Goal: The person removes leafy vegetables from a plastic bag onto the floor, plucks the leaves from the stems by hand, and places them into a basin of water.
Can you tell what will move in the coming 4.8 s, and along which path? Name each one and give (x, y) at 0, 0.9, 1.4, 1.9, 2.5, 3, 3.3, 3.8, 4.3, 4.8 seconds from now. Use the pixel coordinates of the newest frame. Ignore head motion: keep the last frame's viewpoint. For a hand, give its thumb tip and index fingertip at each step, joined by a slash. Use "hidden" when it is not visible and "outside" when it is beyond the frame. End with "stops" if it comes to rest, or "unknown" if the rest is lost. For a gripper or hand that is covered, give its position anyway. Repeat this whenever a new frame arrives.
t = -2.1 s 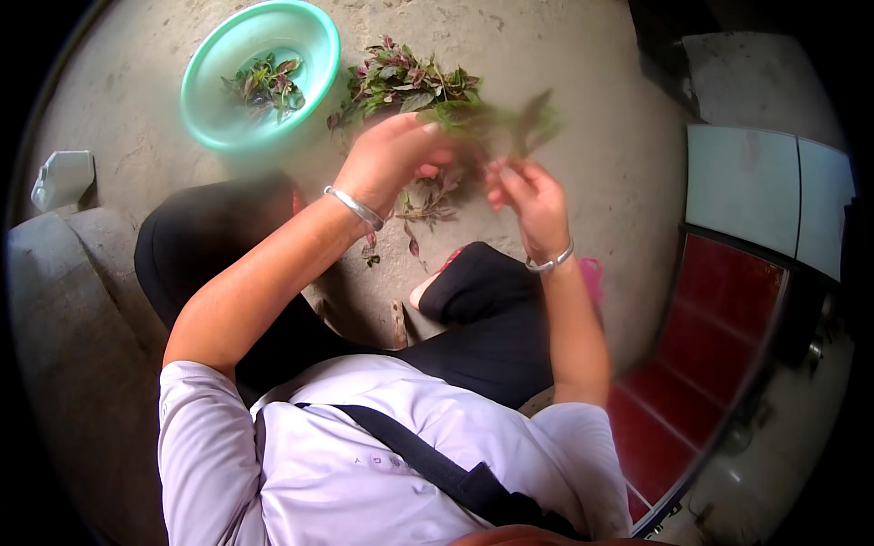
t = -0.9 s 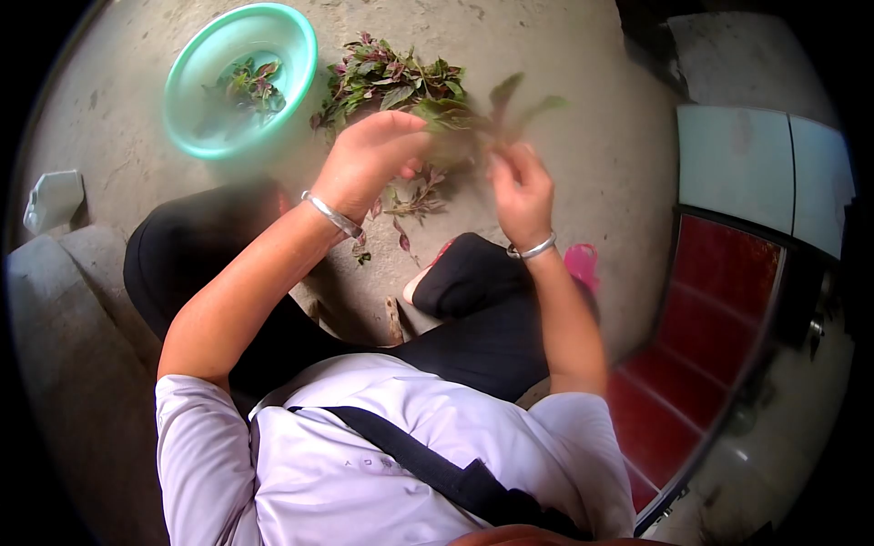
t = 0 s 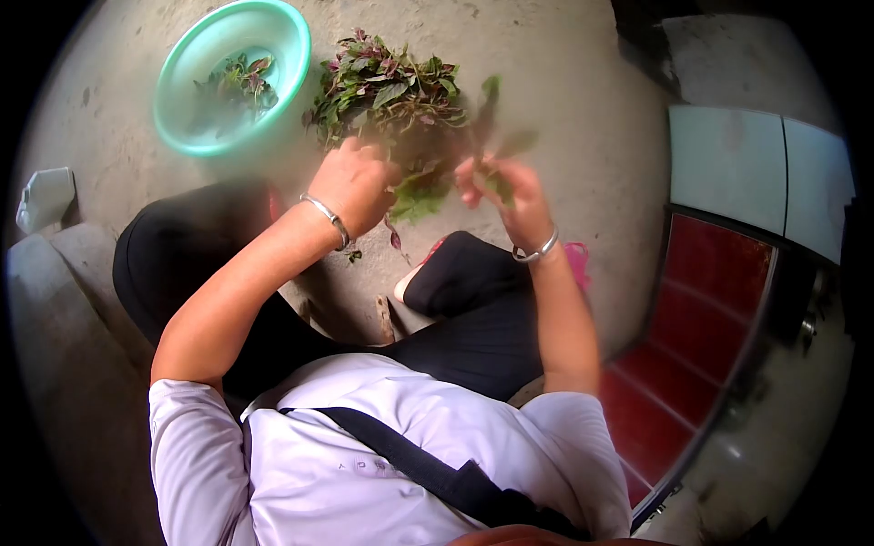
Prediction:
green leafy amaranth sprig: (467, 157) (422, 175) (421, 172) (382, 144) (260, 68) hidden hidden hidden hidden hidden
purple and green amaranth sprig: hidden hidden hidden hidden hidden hidden hidden hidden (445, 143) (472, 89)
left hand: (392, 188)/(389, 175) (419, 156)/(429, 153) (430, 169)/(437, 174) (379, 120)/(386, 122) (310, 63)/(321, 64) (343, 77)/(353, 71) (338, 81)/(346, 74) (346, 82)/(357, 75) (413, 135)/(422, 121) (430, 150)/(430, 150)
right hand: (477, 176)/(466, 169) (452, 193)/(433, 192) (452, 186)/(431, 190) (472, 163)/(452, 167) (458, 136)/(462, 131) (485, 125)/(482, 124) (439, 111)/(437, 106) (430, 130)/(430, 123) (460, 156)/(458, 151) (516, 136)/(509, 138)

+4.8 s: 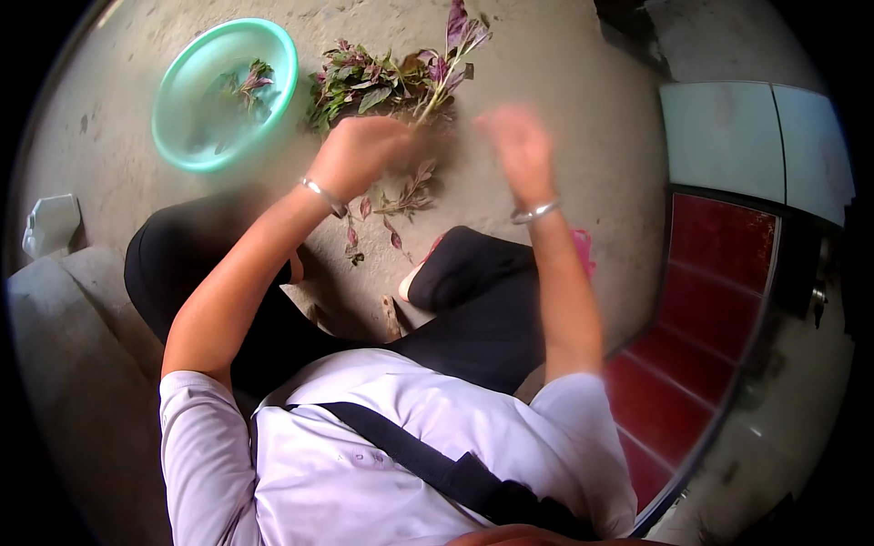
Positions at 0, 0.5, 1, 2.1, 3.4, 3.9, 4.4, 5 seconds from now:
purple and green amaranth sprig: (442, 79) (487, 103) (538, 102) (549, 103) (483, 110) (493, 114) (476, 143) (463, 133)
left hand: (408, 140)/(410, 141) (399, 148)/(399, 146) (368, 187)/(377, 174) (385, 164)/(381, 162) (405, 130)/(414, 130) (425, 143)/(430, 129) (455, 125)/(453, 120) (440, 132)/(437, 126)
right hand: (489, 118)/(483, 121) (459, 125)/(457, 138) (508, 118)/(497, 115) (505, 115)/(498, 112) (474, 131)/(475, 125) (490, 146)/(492, 126) (483, 152)/(475, 137) (570, 113)/(557, 105)

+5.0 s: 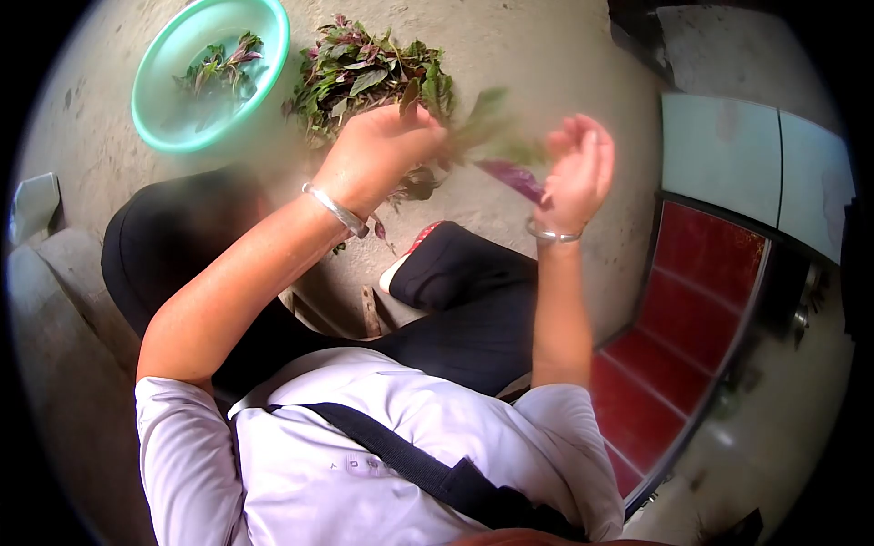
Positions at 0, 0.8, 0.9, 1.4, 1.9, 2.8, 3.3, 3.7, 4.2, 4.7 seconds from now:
purple and green amaranth sprig: (471, 141) (455, 153) (457, 154) (448, 172) (444, 171) (436, 164) (437, 165) (465, 131) (468, 129) (489, 119)
left hand: (445, 138)/(442, 129) (428, 139)/(429, 134) (427, 140)/(429, 135) (428, 149)/(436, 145) (429, 149)/(435, 145) (404, 116)/(418, 121) (408, 120)/(428, 126) (385, 82)/(368, 55) (441, 162)/(443, 149) (438, 159)/(438, 154)
right hand: (591, 130)/(576, 117) (491, 149)/(489, 129) (495, 147)/(492, 127) (509, 142)/(499, 128) (470, 163)/(473, 155) (449, 177)/(446, 133) (445, 172)/(441, 153) (498, 147)/(495, 139) (499, 148)/(497, 140) (530, 140)/(530, 127)

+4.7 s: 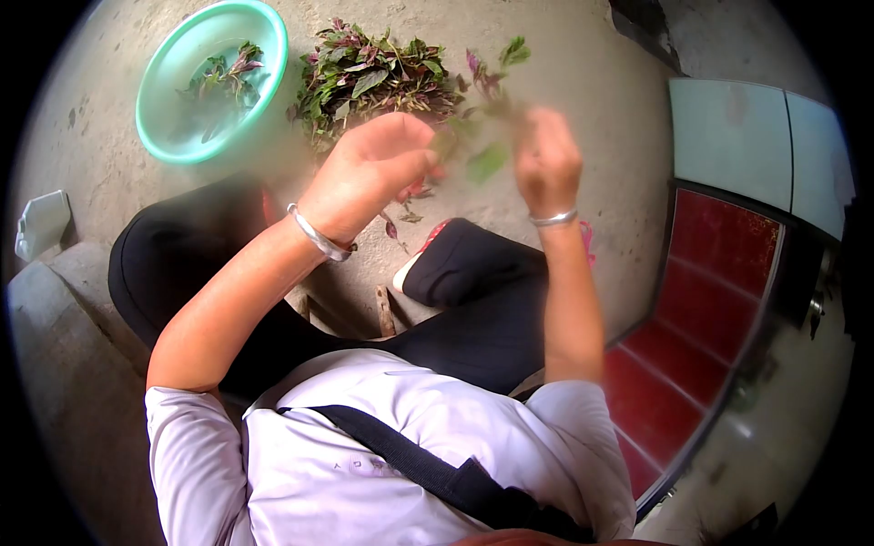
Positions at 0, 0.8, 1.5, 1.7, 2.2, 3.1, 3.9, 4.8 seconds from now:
purple and green amaranth sprig: (486, 112) (486, 114) (515, 125) (513, 130) (506, 133) (503, 133) (506, 130) (482, 131)
left hand: (434, 155)/(434, 150) (441, 154)/(448, 167) (375, 248)/(383, 216) (391, 225)/(399, 210) (448, 172)/(447, 160) (436, 177)/(465, 160) (437, 187)/(458, 168) (427, 124)/(433, 135)

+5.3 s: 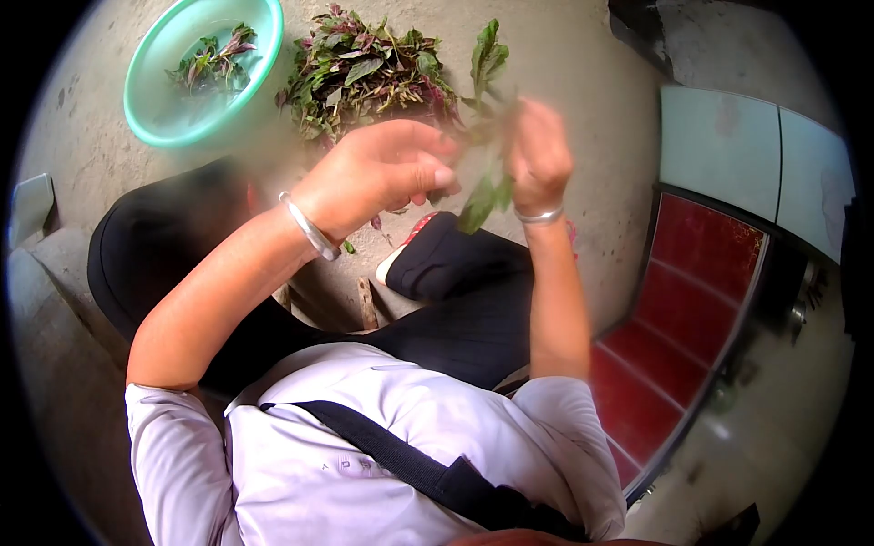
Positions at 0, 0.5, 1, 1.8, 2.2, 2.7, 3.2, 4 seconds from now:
purple and green amaranth sprig: (485, 128) (489, 131) (486, 129) (469, 95) (449, 102) (381, 93) (386, 93) hidden
left hand: (445, 174)/(447, 153) (438, 188)/(448, 163) (435, 177)/(444, 160) (355, 98)/(364, 98) (412, 126)/(409, 119) (410, 173)/(421, 158) (414, 149)/(422, 133) (277, 74)/(282, 39)
right hand: (523, 125)/(520, 113) (526, 123)/(524, 113) (522, 119)/(523, 113) (475, 135)/(456, 141) (459, 148)/(440, 154) (434, 172)/(429, 180) (439, 166)/(434, 173) (425, 98)/(418, 98)

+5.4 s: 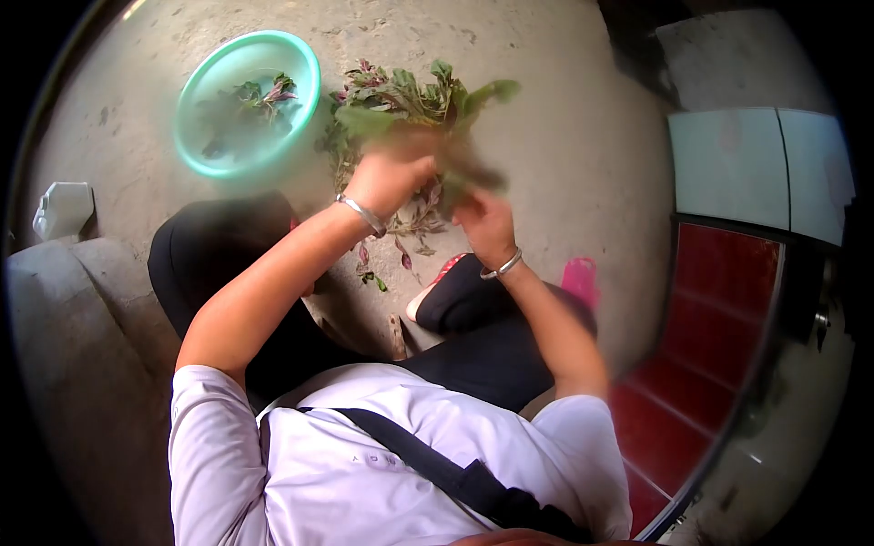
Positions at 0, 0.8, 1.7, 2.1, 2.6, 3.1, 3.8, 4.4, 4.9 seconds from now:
broad-leaved green amaranth sprig: (440, 136) (435, 159) (442, 170) stops
left hand: (440, 173)/(439, 156) (426, 173)/(445, 168) (434, 174)/(438, 178) (434, 177)/(442, 173) (433, 176)/(439, 176) (435, 177)/(434, 178) (433, 176)/(435, 179) (432, 183)/(433, 165) (452, 193)/(454, 187)
right hand: (454, 199)/(452, 195) (488, 182)/(490, 168) (477, 198)/(480, 190) (472, 196)/(475, 192) (474, 195)/(475, 187) (475, 190)/(476, 185) (482, 181)/(479, 181) (478, 186)/(477, 179) (491, 183)/(487, 173)

